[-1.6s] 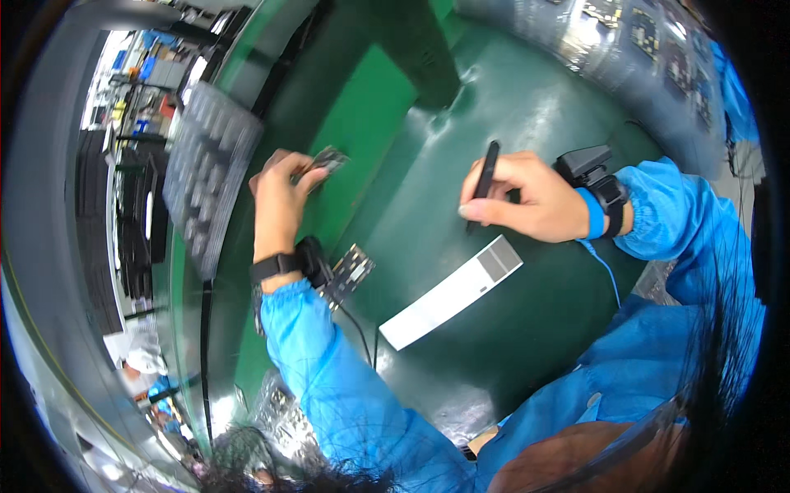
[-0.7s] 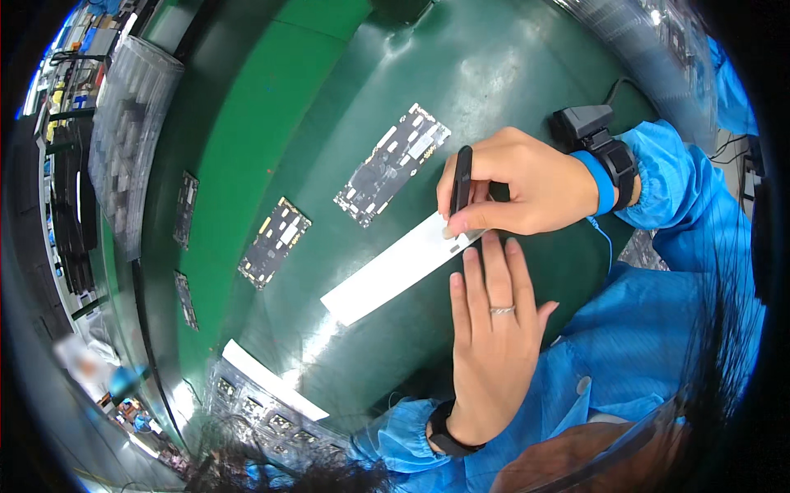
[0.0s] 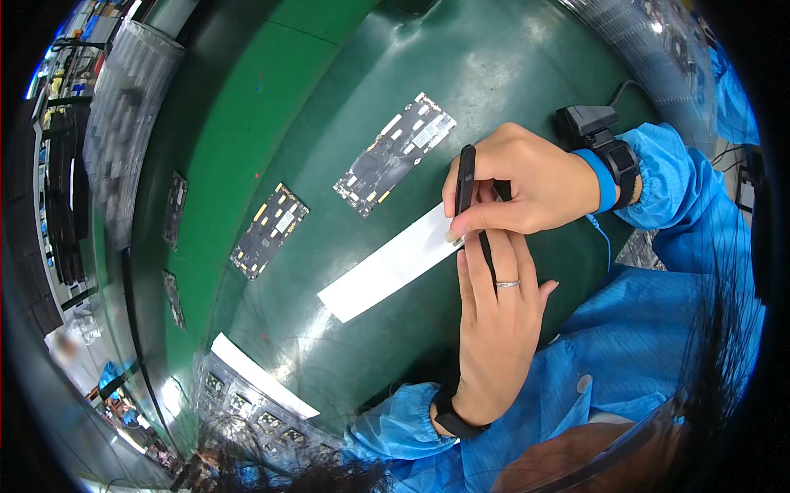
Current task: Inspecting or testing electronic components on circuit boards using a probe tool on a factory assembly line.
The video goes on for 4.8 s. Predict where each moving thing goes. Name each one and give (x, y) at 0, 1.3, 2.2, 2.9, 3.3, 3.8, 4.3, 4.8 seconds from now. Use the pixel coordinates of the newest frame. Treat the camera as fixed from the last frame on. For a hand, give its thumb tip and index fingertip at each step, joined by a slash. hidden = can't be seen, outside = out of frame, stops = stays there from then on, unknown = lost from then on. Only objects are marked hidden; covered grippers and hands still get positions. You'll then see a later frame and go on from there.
black tweezers: (464, 187) (394, 82) (484, 139) (479, 137) (432, 77) (419, 96) (414, 99) (452, 125)
left hand: (542, 286)/(507, 230) (511, 220)/(448, 167) (557, 278)/(507, 219) (545, 272)/(501, 221) (510, 224)/(449, 177) (516, 232)/(447, 188) (517, 234)/(450, 187) (542, 235)/(467, 176)
right hand: (458, 234)/(459, 212) (383, 118)/(398, 117) (465, 186)/(459, 165) (465, 184)/(463, 169) (417, 108)/(420, 107) (407, 130)/(418, 127) (405, 134)/(417, 130) (454, 124)/(447, 117)

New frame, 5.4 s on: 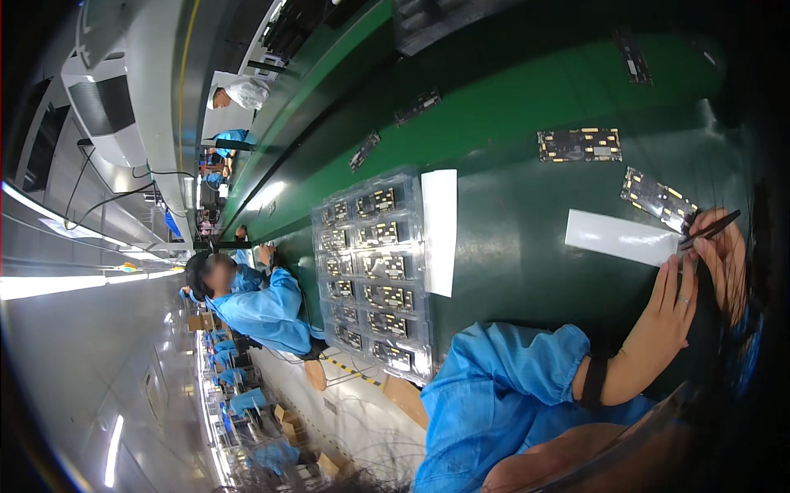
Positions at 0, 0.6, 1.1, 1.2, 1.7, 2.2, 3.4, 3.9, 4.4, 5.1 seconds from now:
black tweezers: (709, 229) (708, 224) (709, 219) (707, 220) (714, 200) (710, 200) (725, 199) (718, 193) (704, 222) (713, 205)
black circuit board: (633, 55) (633, 55) (633, 55) (633, 55) (633, 55) (633, 55) (581, 69) (579, 66) (684, 186) (685, 187)
left hand: (680, 341)/(689, 272) (666, 350)/(682, 286) (668, 346)/(683, 282) (669, 344)/(683, 280) (671, 331)/(683, 271) (674, 315)/(678, 247) (566, 80)/(536, 54) (564, 78)/(565, 44) (659, 202)/(673, 166) (658, 338)/(672, 278)
right hand: (698, 243)/(700, 228) (690, 240)/(693, 227) (692, 234)/(693, 225) (691, 235)/(691, 225) (697, 211)/(698, 207) (692, 213)/(693, 212) (709, 198)/(707, 192) (705, 197)/(703, 196) (689, 239)/(690, 228) (692, 226)/(691, 219)

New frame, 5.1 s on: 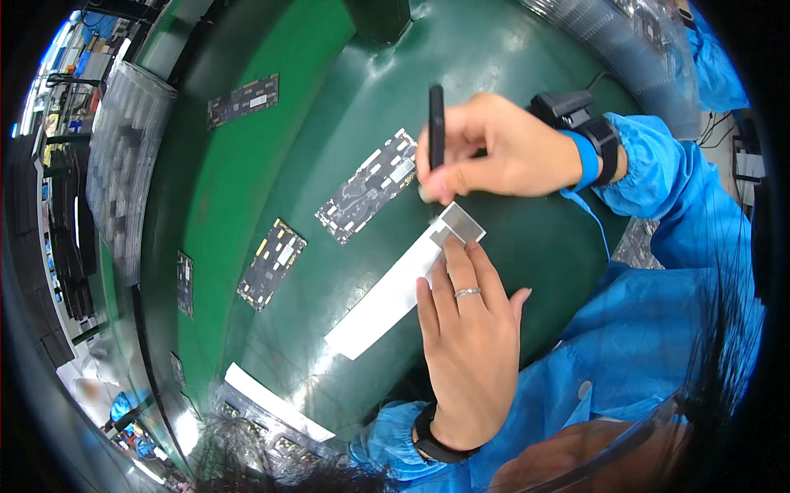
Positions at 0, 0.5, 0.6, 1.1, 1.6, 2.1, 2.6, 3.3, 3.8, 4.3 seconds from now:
black tweezers: (436, 138) (372, 91) (372, 91) (364, 99) (434, 158) (440, 168) (410, 78) (407, 82) (440, 91) (448, 162)
left hand: (517, 292)/(469, 246) (491, 226)/(422, 180) (495, 225)/(424, 178) (490, 229)/(415, 181) (545, 288)/(480, 230) (542, 287)/(495, 230) (495, 222)/(429, 172) (497, 223)/(423, 176) (530, 253)/(458, 195) (554, 300)/(504, 243)
right hand: (429, 199)/(425, 185) (363, 138)/(369, 130) (364, 136)/(373, 128) (361, 148)/(372, 138) (431, 209)/(422, 188) (440, 220)/(438, 202) (391, 113)/(397, 113) (392, 120)/(399, 117) (421, 139)/(413, 122) (453, 217)/(439, 196)

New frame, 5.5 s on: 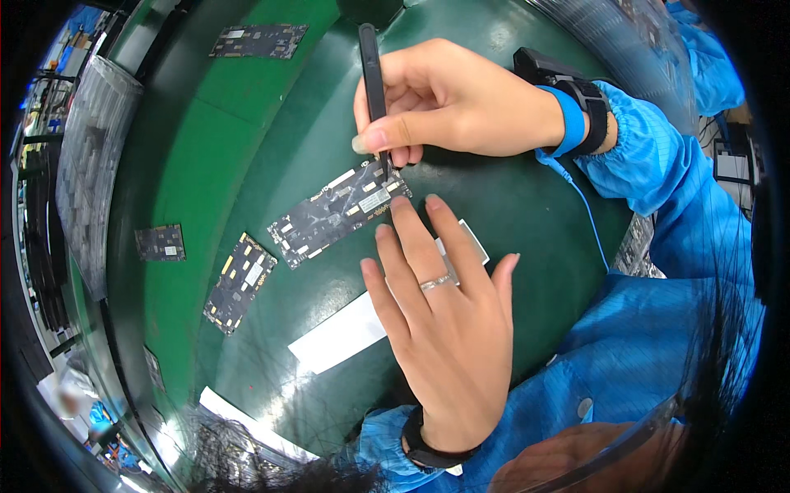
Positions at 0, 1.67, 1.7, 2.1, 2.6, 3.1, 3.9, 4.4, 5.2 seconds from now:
black tweezers: (375, 99) (395, 59) (386, 58) (387, 57) (405, 67) (443, 186) (376, 88) (378, 86) (365, 101)
black circuit board: (160, 242) (160, 242) (160, 242) (138, 273) (397, 191) (401, 185) stops
left hand: (503, 264)/(436, 216) (141, 212)/(112, 183) (144, 236)/(117, 206) (160, 287)/(146, 292) (417, 279)/(390, 222) (531, 307)/(473, 260) (512, 247)/(454, 190) (526, 240)/(454, 182) (532, 240)/(450, 190)
right hand: (364, 153)/(376, 147) (375, 82)/(369, 82) (373, 83)/(368, 85) (361, 85)/(365, 92) (387, 108)/(380, 105) (452, 236)/(441, 217) (369, 138)/(381, 132) (378, 138)/(392, 133) (375, 153)/(392, 147)

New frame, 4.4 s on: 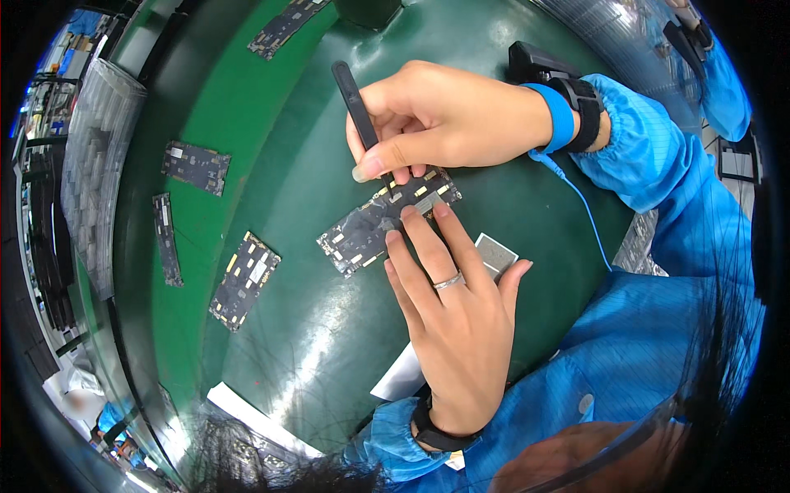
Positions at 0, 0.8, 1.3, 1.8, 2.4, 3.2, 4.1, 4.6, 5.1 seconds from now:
black tweezers: (363, 123) (350, 140) (483, 211) (489, 211) (408, 96) (410, 95) (461, 209) (457, 208) (451, 128)
left hand: (512, 262)/(440, 212) (517, 264)/(435, 220) (587, 335)/(552, 269) (573, 329)/(545, 269) (554, 295)/(510, 238) (522, 258)/(449, 206) (572, 323)/(535, 262) (568, 324)/(536, 261) (566, 311)/(529, 258)
right hand: (362, 179)/(378, 167) (358, 196)/(378, 182) (482, 260)/(466, 239) (486, 268)/(477, 245) (399, 144)/(402, 144) (404, 149)/(409, 141) (471, 264)/(463, 243) (469, 266)/(467, 243) (443, 191)/(436, 180)

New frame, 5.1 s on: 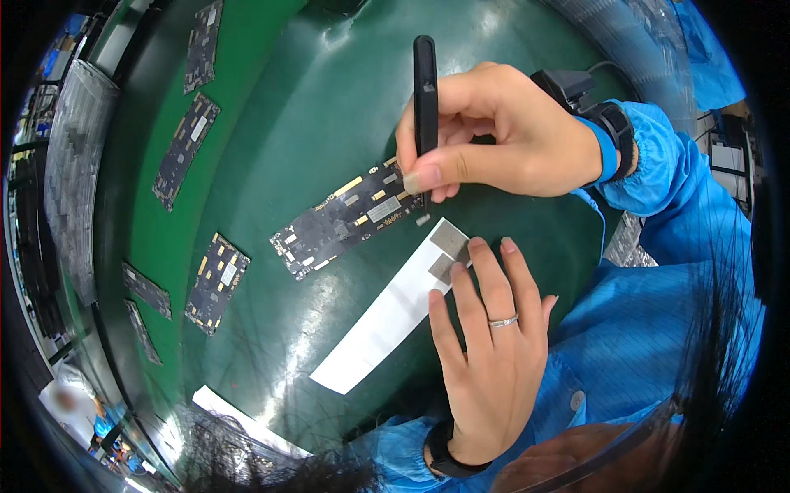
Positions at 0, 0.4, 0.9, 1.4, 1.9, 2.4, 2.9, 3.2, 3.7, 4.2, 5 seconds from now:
black tweezers: (426, 121) (403, 106) (399, 109) (431, 59) (393, 84) hidden hidden hidden hidden hidden (496, 296)
black circuit board: (346, 218) (346, 218) (346, 218) (366, 204) (93, 207) (116, 207) stops
black circuit board: (217, 283) (217, 283) (217, 283) (217, 283) (217, 283) (217, 283) (217, 283) (217, 283) (209, 244) (207, 300) (462, 367)
black circuit board: (147, 290) (147, 290) (147, 290) (147, 290) (147, 290) (124, 335) (217, 380) (260, 386) (240, 381) stops
black circuit board: (202, 46) (202, 46) (202, 46) (202, 46) (202, 46) (186, 76) (111, 165) (184, 366) (240, 386) (301, 480) hidden
left hand: (542, 301)/(504, 249) (489, 267)/(423, 215) (491, 264)/(424, 209) (381, 220)/(335, 184) (104, 209)/(91, 216) (154, 281)/(131, 300) (211, 339)/(204, 334) (252, 366)/(246, 359) (234, 379)/(227, 372) (290, 477)/(286, 483) (240, 454)/(223, 457)
right hand: (416, 185)/(410, 172) (391, 164)/(397, 152) (393, 168)/(400, 151) (405, 77)/(375, 69) (376, 102)/(347, 99) (189, 96)/(159, 85) (128, 179)/(119, 161) (204, 360)/(182, 343) (214, 200)/(168, 193) (233, 258)/(191, 249) (476, 359)/(451, 352)

